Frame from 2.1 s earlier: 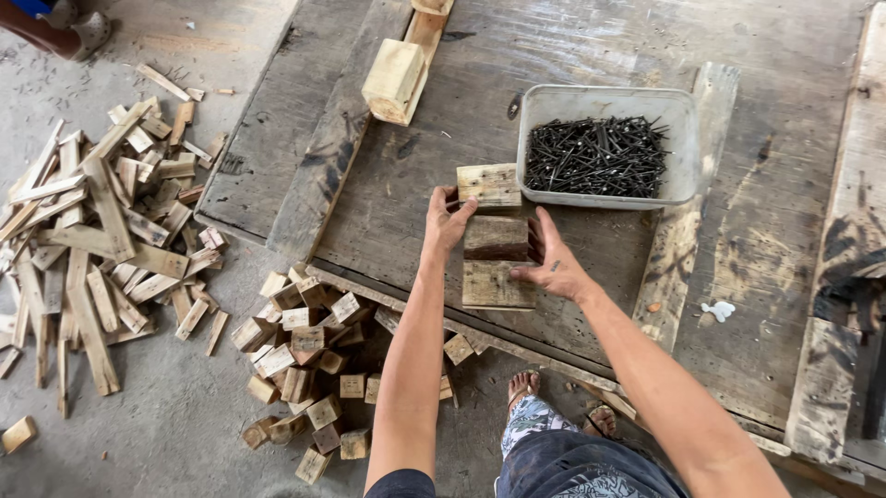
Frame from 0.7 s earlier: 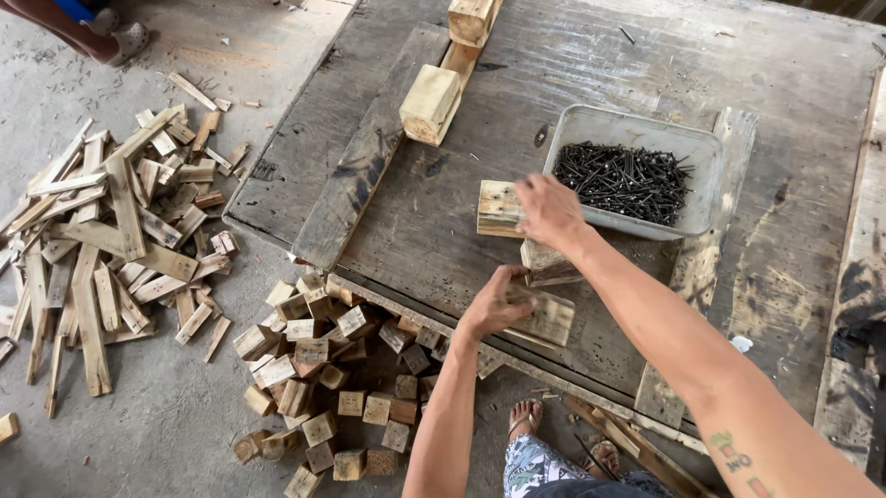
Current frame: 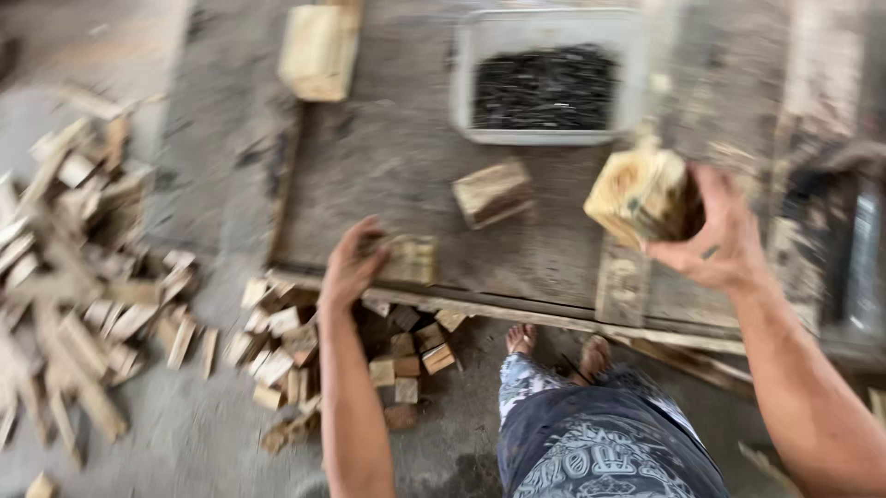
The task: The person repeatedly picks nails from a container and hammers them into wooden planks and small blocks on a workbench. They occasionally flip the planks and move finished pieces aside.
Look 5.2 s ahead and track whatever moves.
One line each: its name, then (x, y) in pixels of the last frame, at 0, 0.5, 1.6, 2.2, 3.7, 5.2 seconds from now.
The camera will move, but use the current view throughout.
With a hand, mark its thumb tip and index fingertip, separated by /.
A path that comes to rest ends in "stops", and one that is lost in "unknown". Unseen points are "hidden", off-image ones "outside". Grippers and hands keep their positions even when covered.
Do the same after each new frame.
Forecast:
pale wooden block with a knot: (641, 198) (722, 310) (716, 313) (717, 310) (713, 305) (737, 320)
short wooden block with a dark side: (493, 192) (523, 212) (562, 266) (594, 298) (556, 290) (578, 295)
weathered wooden block: (399, 259) (391, 258) (391, 258) (391, 258) (391, 258) (379, 256)
left hand: (386, 249)/(378, 218) (484, 242)/(491, 182) (502, 306)/(461, 228) (509, 321)/(538, 260) (523, 280)/(516, 257) (379, 250)/(333, 237)
right hand: (654, 250)/(691, 176) (738, 352)/(740, 280) (725, 348)/(727, 280) (726, 346)/(728, 276) (728, 341)/(730, 275) (752, 378)/(769, 282)

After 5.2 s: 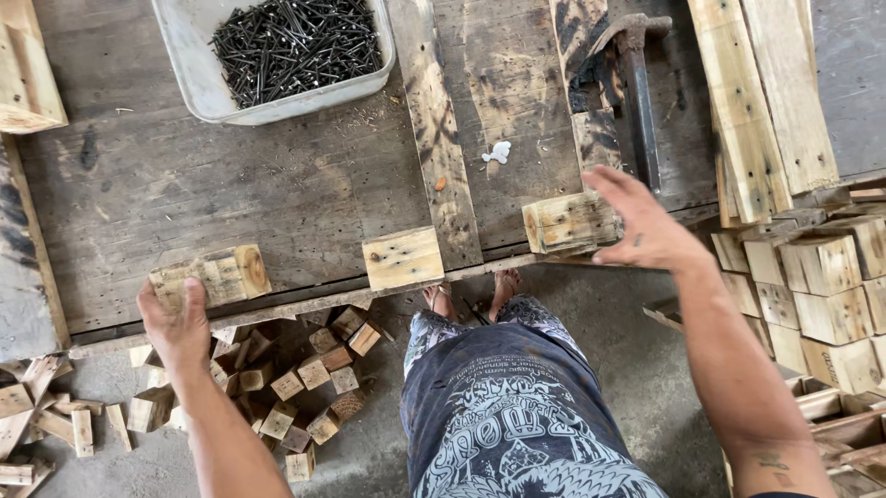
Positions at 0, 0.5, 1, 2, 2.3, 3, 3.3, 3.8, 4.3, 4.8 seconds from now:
pale wooden block with a knot: (569, 223) (575, 238) (551, 214) (558, 224) (559, 223) (583, 224) (582, 225) (575, 226) (565, 225) (565, 225)
weathered wooden block: (210, 281) (275, 282) (247, 282) (239, 275) (223, 282) (189, 300) (194, 302) (212, 299) (192, 301) (192, 301)
left hand: (202, 277)/(147, 279) (268, 283)/(222, 273) (227, 279)/(186, 289) (218, 269)/(183, 272) (209, 278)/(165, 283) (178, 302)/(140, 302) (185, 298)/(143, 296) (187, 302)/(152, 294) (326, 64)/(311, 35) (258, 40)/(255, 35)
right hand: (593, 270)/(584, 178) (590, 265)/(584, 236) (590, 226)/(544, 197) (584, 229)/(533, 198) (593, 254)/(549, 182) (604, 253)/(591, 190) (602, 255)/(592, 190) (581, 263)/(588, 185) (568, 266)/(587, 240) (687, 182)/(727, 165)

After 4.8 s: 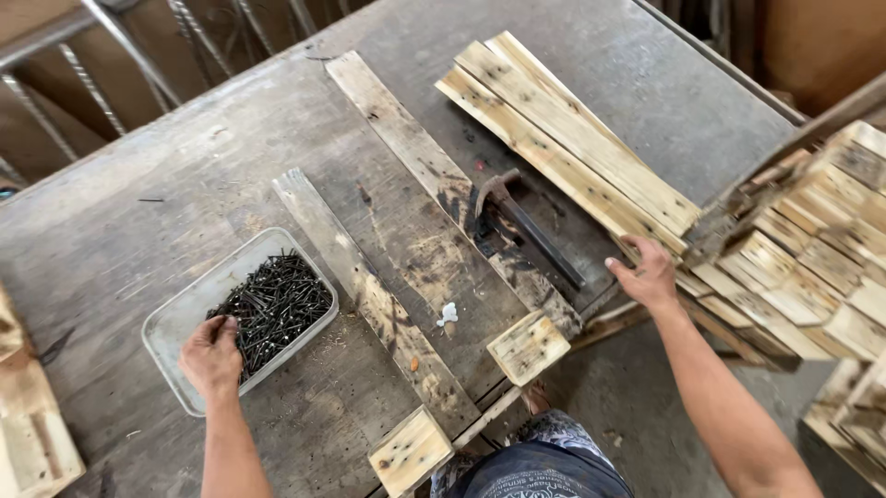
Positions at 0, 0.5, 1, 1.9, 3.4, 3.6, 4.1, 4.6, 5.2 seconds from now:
long pale wooden plank: (556, 160) (568, 139) (511, 210) (407, 424) (415, 448) (416, 443) (421, 441) (421, 440) (414, 447)
handful of dark nails: (226, 329) (265, 460) (366, 447) outside hidden hidden hidden hidden hidden
left hand: (231, 319)/(227, 316) (258, 463)/(237, 452) (361, 440)/(366, 434) outside (529, 392)/(484, 341) (531, 391)/(489, 338) (537, 390)/(488, 342) (532, 390)/(488, 339) (517, 404)/(474, 349)
right hand: (605, 259)/(624, 234) (639, 211)/(641, 193) (622, 246)/(609, 242) (520, 349)/(481, 299) (550, 356)/(537, 335) (552, 355)/(537, 336) (553, 357)/(537, 341) (557, 358)/(539, 342) (541, 373)/(538, 350)

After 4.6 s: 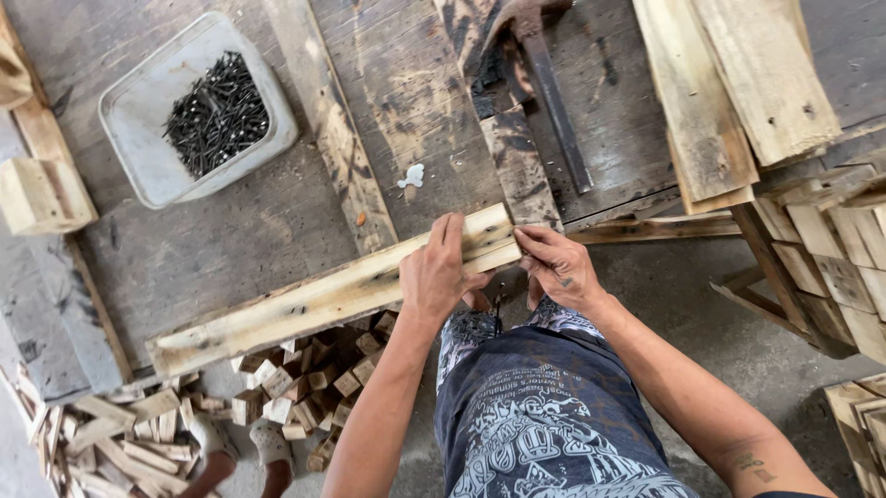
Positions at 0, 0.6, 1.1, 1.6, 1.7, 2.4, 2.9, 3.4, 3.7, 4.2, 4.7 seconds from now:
pale wooden block with a knot: hidden hidden hidden (518, 237) (520, 235) hidden hidden (536, 225) (536, 225) hidden hidden
rusty claw hammer: (547, 80) (547, 80) (547, 80) (547, 80) (547, 80) (547, 80) (547, 80) (547, 80) (547, 80) (547, 80) (584, 71)
handful of dark nails: hidden hidden hidden hidden hidden (394, 260) (436, 240) (443, 247) (451, 225) (469, 233) (475, 233)
single dark nail: hidden hidden hidden hidden hidden hidden hidden hidden (462, 215) (483, 219) (486, 220)
left hand: (486, 281)/(454, 216) (470, 287)/(441, 221) (480, 286)/(451, 225) (484, 284)/(456, 223) (484, 285)/(456, 221) (383, 240)/(395, 226) (452, 229)/(450, 220) (460, 246)/(457, 246) (471, 218)/(470, 204) (488, 219)/(487, 210) (487, 221)/(490, 212)
right hand: (526, 260)/(514, 236) (501, 269)/(507, 245) (507, 266)/(493, 190) (516, 263)/(496, 203) (517, 268)/(497, 202) (518, 262)/(503, 222) (520, 258)/(504, 219) (519, 261)/(502, 221) (518, 262)/(501, 219) (549, 144)/(569, 103) (579, 118)/(587, 108)

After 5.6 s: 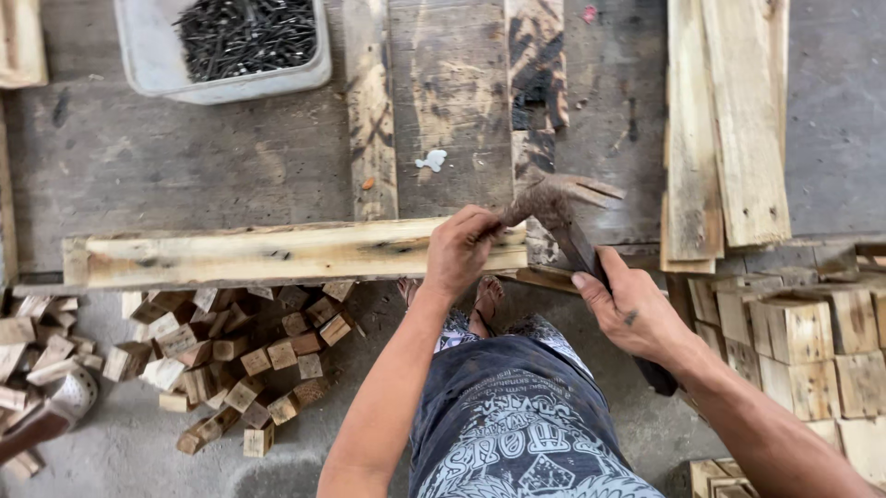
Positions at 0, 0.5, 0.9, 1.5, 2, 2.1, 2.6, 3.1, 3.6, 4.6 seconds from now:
long pale wooden plank: (305, 253) (305, 253) (306, 253) (324, 251) (321, 247) (321, 249) (312, 253) (301, 252) (292, 253) (292, 254)
rusty claw hammer: (584, 256) (624, 298) (610, 294) (564, 321) (568, 316) (578, 313) (590, 316) (764, 279) (786, 337) (573, 265)
left hand: (495, 233)/(500, 225) (470, 289)/(457, 206) (453, 265)/(441, 213) (457, 281)/(444, 217) (463, 289)/(447, 215) (462, 292)/(445, 216) (478, 275)/(466, 213) (481, 268)/(470, 212) (491, 271)/(474, 211) (499, 265)/(472, 210)
right hand: (580, 281)/(588, 264) (606, 316)/(595, 311) (590, 319)/(584, 306) (552, 336)/(530, 337) (558, 329)/(540, 329) (568, 330)/(552, 327) (585, 351)/(587, 321) (658, 311)/(658, 293) (739, 296)/(750, 263) (586, 297)/(597, 280)

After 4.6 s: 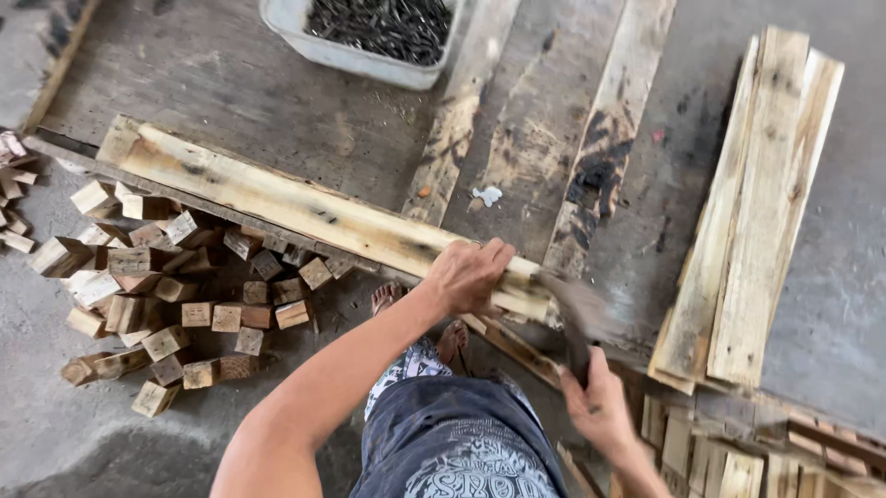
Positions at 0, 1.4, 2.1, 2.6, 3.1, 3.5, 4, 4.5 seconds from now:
weathered wooden block: (118, 140) (118, 140) (118, 140) (118, 140) (175, 154) (204, 157) hidden hidden
long pale wooden plank: (339, 221) (356, 224) (356, 224) (356, 224) (307, 219) stops
rusty claw hammer: (576, 336) (578, 340) (480, 222) (425, 155) (376, 170) stops
left hand: (503, 311)/(500, 253) (464, 240)/(463, 224) (260, 270)/(275, 269) (121, 134)/(144, 136) (220, 114)/(239, 126) (242, 121)/(260, 132) (252, 119)/(271, 131) (251, 121)/(268, 133)
right hand: (573, 370)/(587, 359) (560, 362)/(572, 348) unknown

